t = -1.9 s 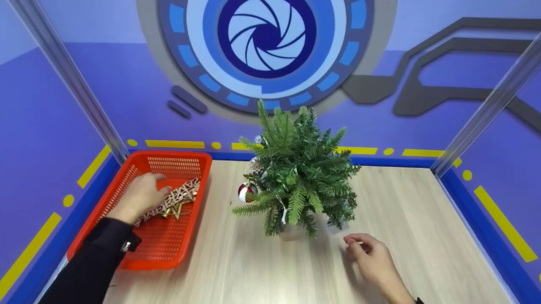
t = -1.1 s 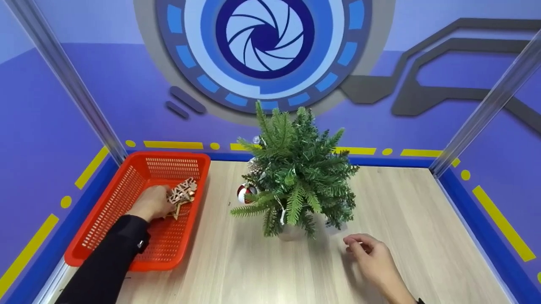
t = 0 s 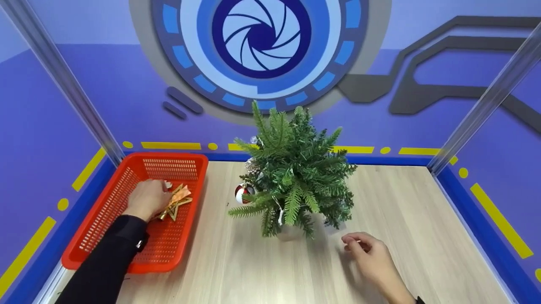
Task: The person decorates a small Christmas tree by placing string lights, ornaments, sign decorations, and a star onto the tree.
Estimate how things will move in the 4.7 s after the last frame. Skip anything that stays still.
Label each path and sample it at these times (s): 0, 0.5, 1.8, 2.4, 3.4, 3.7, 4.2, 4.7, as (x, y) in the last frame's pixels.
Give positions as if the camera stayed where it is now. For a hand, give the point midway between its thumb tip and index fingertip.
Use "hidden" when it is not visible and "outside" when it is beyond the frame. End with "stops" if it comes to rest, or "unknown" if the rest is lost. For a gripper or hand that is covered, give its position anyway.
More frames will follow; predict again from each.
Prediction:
pink ribbon bow: (180, 194) (180, 194) (180, 194) (180, 194) (170, 201) (167, 203) (161, 199) (164, 203)
wooden Merry Christmas sign: (167, 186) (160, 184) (154, 219) stops
left hand: (169, 201) (171, 208) (154, 200) (161, 193) (170, 194) (168, 200) (162, 193) (160, 190)

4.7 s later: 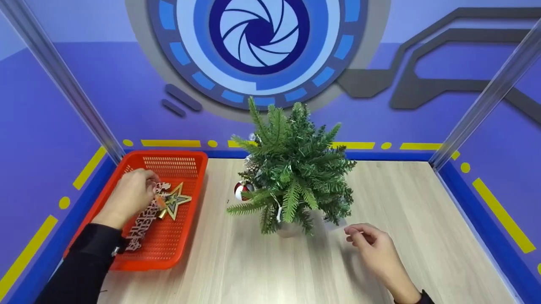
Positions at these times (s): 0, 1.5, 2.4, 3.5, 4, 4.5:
pink ribbon bow: (161, 201) (165, 204) (188, 178) (335, 288) (322, 268) (331, 257)
left hand: (160, 188) (161, 212) (185, 189) (323, 279) (313, 268) (314, 260)
right hand: (351, 233) (353, 234) (377, 226) (324, 268) (341, 273) (351, 261)

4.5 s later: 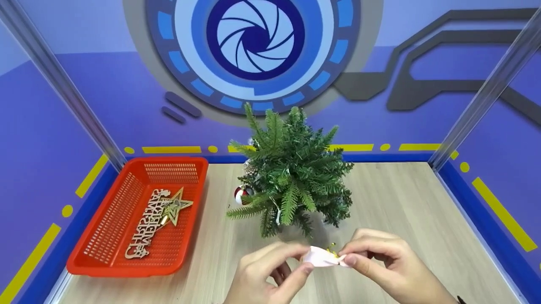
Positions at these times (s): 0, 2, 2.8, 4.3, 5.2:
pink ribbon bow: (330, 258) (323, 184) (321, 181) stops
left hand: (312, 261) (303, 198) (313, 199) (306, 198) (308, 197)
right hand: (350, 262) (346, 183) (339, 180) (341, 176) (347, 174)

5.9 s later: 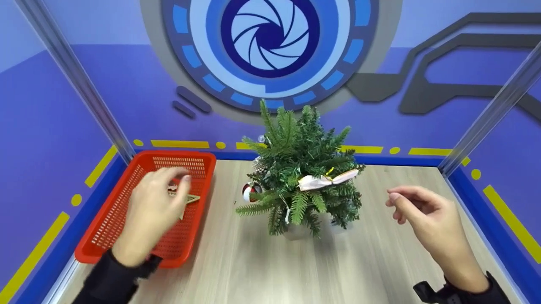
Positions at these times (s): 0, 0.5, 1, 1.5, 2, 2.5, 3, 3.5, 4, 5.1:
wooden Merry Christmas sign: (158, 215) (158, 215) (160, 214) (159, 210) (145, 172) (165, 162) (250, 244) (316, 252) (320, 242) (337, 265)
left hand: (193, 178) (174, 188) (166, 214) (162, 218) (150, 179) (161, 181) (227, 249) (294, 265) (298, 249) (312, 215)
right hand: (391, 198) (390, 208) (392, 215) (393, 218) (401, 217) (405, 217) (401, 223) (356, 241) (368, 238) unknown

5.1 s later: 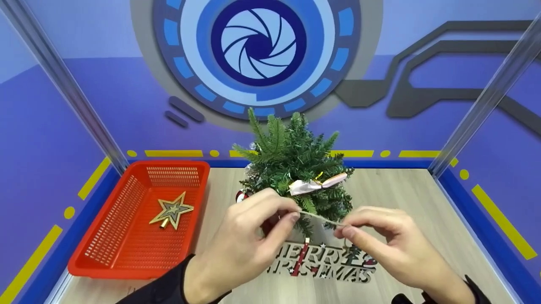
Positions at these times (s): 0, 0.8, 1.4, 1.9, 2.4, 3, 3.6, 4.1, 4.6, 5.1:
wooden Merry Christmas sign: (317, 262) (321, 235) (318, 230) (316, 244) (312, 242) (309, 237) (304, 227) (304, 220) stops
left hand: (300, 218) (291, 190) (285, 182) (286, 196) (282, 201) (280, 198) (276, 192) (277, 186) stops

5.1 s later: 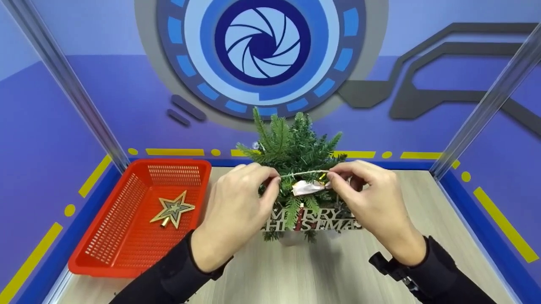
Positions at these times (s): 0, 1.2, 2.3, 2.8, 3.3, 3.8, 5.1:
gold star tree topper: (173, 209) (173, 209) (173, 209) (173, 209) (178, 208) (180, 208) (172, 154)
left hand: (282, 182) (284, 188) (183, 190) (168, 190) (182, 203) (182, 217) (171, 168)
right hand: (332, 178) (330, 186) (388, 203) (380, 209) (378, 217) (371, 229) (385, 213)

